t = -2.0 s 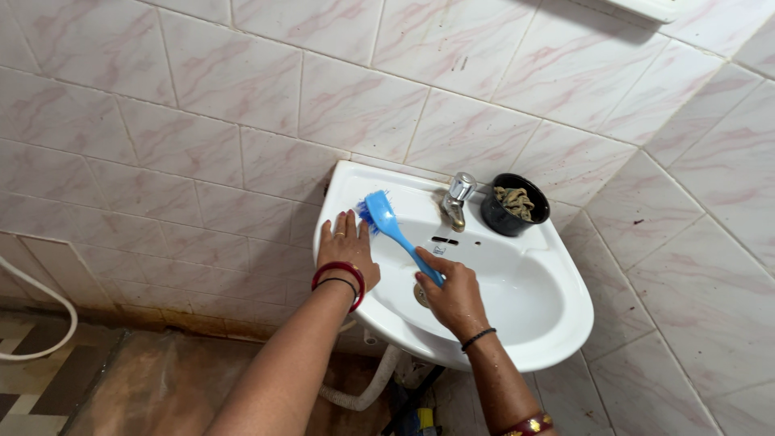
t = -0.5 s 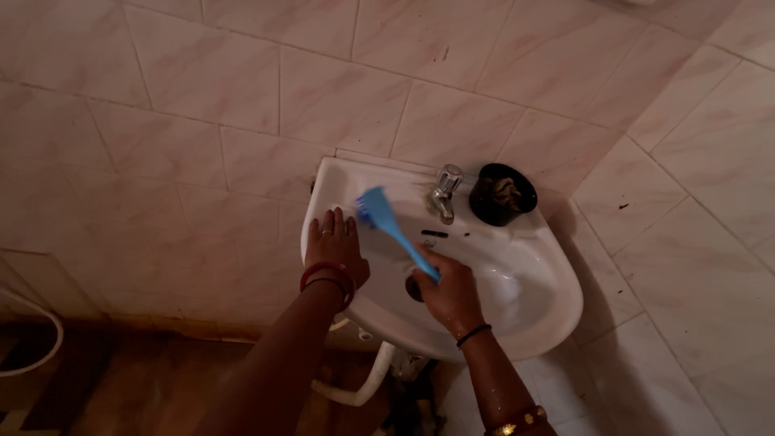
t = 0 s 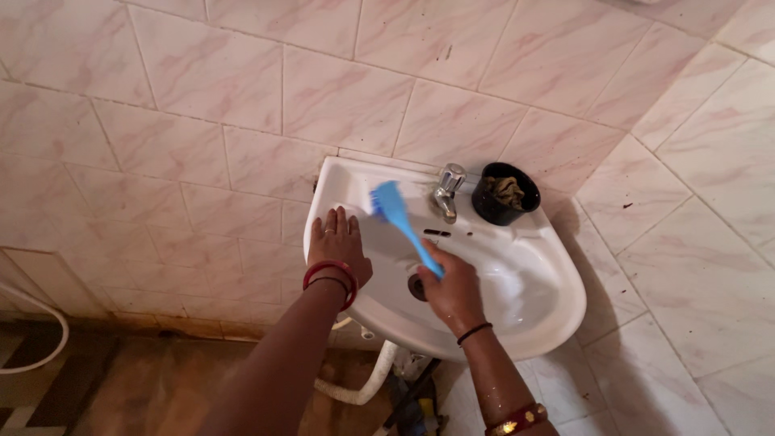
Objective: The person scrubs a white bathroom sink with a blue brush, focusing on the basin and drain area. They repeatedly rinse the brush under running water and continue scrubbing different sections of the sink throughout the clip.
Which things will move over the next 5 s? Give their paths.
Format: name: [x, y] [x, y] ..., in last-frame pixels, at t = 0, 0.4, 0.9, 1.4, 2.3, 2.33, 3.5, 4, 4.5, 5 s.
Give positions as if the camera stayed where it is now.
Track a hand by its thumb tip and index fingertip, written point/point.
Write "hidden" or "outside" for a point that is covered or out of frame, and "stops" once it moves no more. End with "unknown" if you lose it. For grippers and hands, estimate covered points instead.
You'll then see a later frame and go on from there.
blue scrub brush: [406, 228] [437, 224] [434, 227] [431, 231] [436, 229] [434, 229] [406, 232] [408, 231] [399, 221] [399, 210]
right hand: [420, 268]/[424, 241] [441, 263]/[449, 236] [440, 267]/[447, 242] [435, 269]/[442, 241] [443, 268]/[449, 242] [438, 269]/[445, 241] [427, 271]/[428, 243] [429, 270]/[431, 242] [419, 262]/[421, 232] [413, 245]/[415, 219]

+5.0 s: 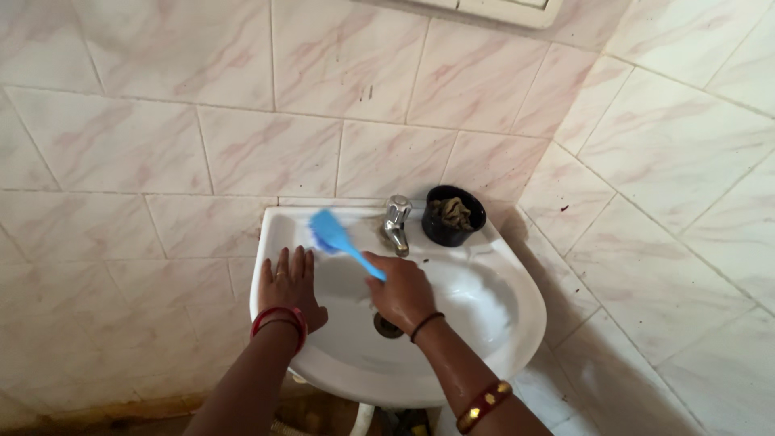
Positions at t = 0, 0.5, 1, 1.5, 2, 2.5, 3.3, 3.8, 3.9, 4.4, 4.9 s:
blue scrub brush: [349, 247] [349, 234] [358, 234] [375, 252] [380, 271] [386, 270] [380, 275] [399, 272] [395, 273] [385, 277] [372, 280]
left hand: [318, 307]/[306, 248] [321, 304]/[308, 246] [323, 306]/[308, 246] [325, 311]/[311, 249] [325, 313]/[326, 255] stops
right hand: [368, 280]/[366, 253] [362, 267]/[363, 240] [370, 269]/[371, 241] [390, 291]/[392, 261] [398, 309]/[399, 278] [400, 311]/[402, 282] [400, 315]/[398, 288] [411, 314]/[411, 287] [406, 314]/[407, 286] [400, 318]/[399, 287] [393, 319]/[392, 291]

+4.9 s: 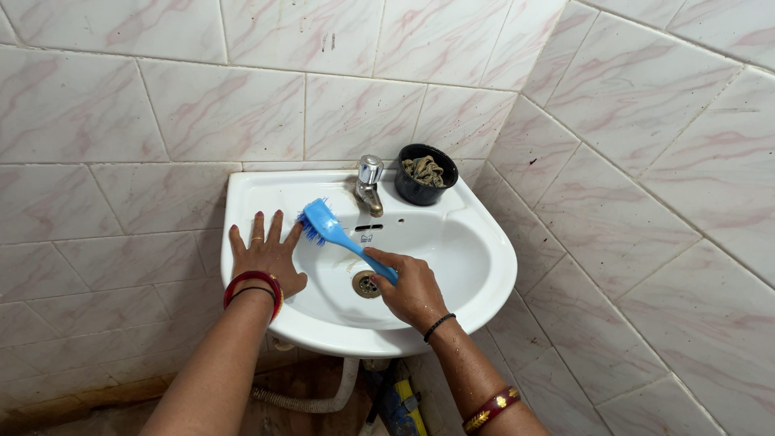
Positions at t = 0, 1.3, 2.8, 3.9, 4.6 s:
blue scrub brush: [349, 242] [371, 288] [366, 282] [359, 277] [375, 275]
right hand: [373, 278]/[370, 252] [397, 300]/[392, 286] [408, 300]/[393, 275] [401, 294]/[395, 270] [404, 290]/[406, 274]

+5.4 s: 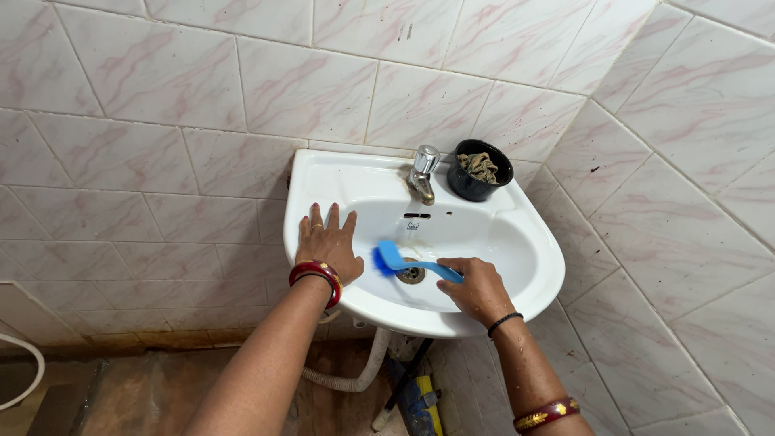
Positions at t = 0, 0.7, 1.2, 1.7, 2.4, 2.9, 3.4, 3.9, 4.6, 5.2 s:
blue scrub brush: [418, 264] [401, 263] [400, 264] [400, 265] [422, 271] [416, 272] [412, 272] [422, 278] [471, 284] [485, 292]
left hand: [352, 261]/[351, 211] [352, 262]/[351, 212] [350, 263]/[350, 212] [350, 261]/[350, 212] [351, 262]/[350, 212] [352, 262]/[350, 213] [351, 262]/[350, 213] [350, 263]/[348, 214] [352, 262]/[348, 214] [410, 285]/[382, 237]
right hand: [436, 284]/[438, 263] [433, 287]/[431, 269] [434, 285]/[431, 268] [438, 286]/[433, 268] [443, 293]/[441, 274] [441, 291]/[438, 273] [442, 291]/[438, 272] [455, 296]/[450, 279] [501, 309]/[493, 284] [538, 315]/[523, 290]

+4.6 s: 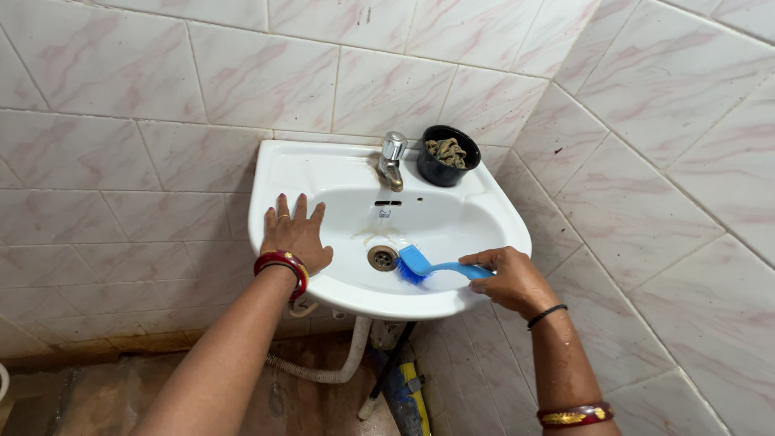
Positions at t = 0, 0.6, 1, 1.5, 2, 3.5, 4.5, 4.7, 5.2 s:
blue scrub brush: [442, 266] [455, 273] [477, 274] [477, 274] [497, 266] [503, 271] [522, 254] [474, 277] [438, 272]
left hand: [324, 250]/[319, 203] [384, 271]/[355, 225] [450, 291]/[423, 242] [450, 291]/[421, 243] [451, 291]/[420, 242] [434, 279]/[417, 237] [403, 270]/[385, 233] [402, 267]/[385, 232] [398, 265]/[386, 232]
right hand: [471, 289]/[463, 266] [505, 292]/[492, 269] [518, 293]/[510, 271] [520, 296]/[512, 275] [530, 288]/[525, 266] [530, 302]/[528, 276] [543, 288]/[542, 263] [508, 303]/[501, 275] [464, 291]/[455, 268]

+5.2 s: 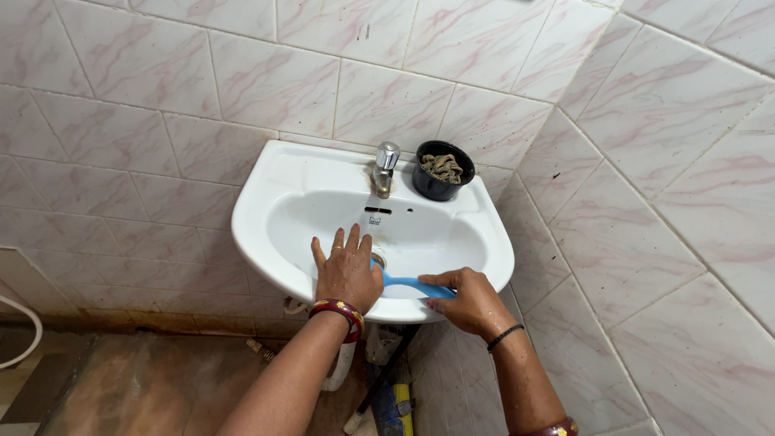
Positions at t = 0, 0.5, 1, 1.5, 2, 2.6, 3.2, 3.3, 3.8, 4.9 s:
blue scrub brush: [408, 281] [402, 274] [396, 266] [381, 259] [435, 250] [434, 262] [408, 260] [421, 257] [406, 258] [369, 257]
left hand: [370, 270]/[364, 237] [372, 264]/[368, 238] [371, 259]/[369, 213] [371, 253]/[364, 198] [367, 256]/[364, 202] [329, 262]/[336, 222] [305, 263]/[294, 222] stops
right hand: [430, 303]/[426, 280] [430, 293]/[425, 270] [419, 287]/[415, 266] [395, 278]/[388, 256] [459, 266]/[452, 245] [456, 281]/[453, 258] [429, 282]/[425, 261] [435, 281]/[432, 260] [421, 282]/[418, 260] [395, 279]/[392, 258]

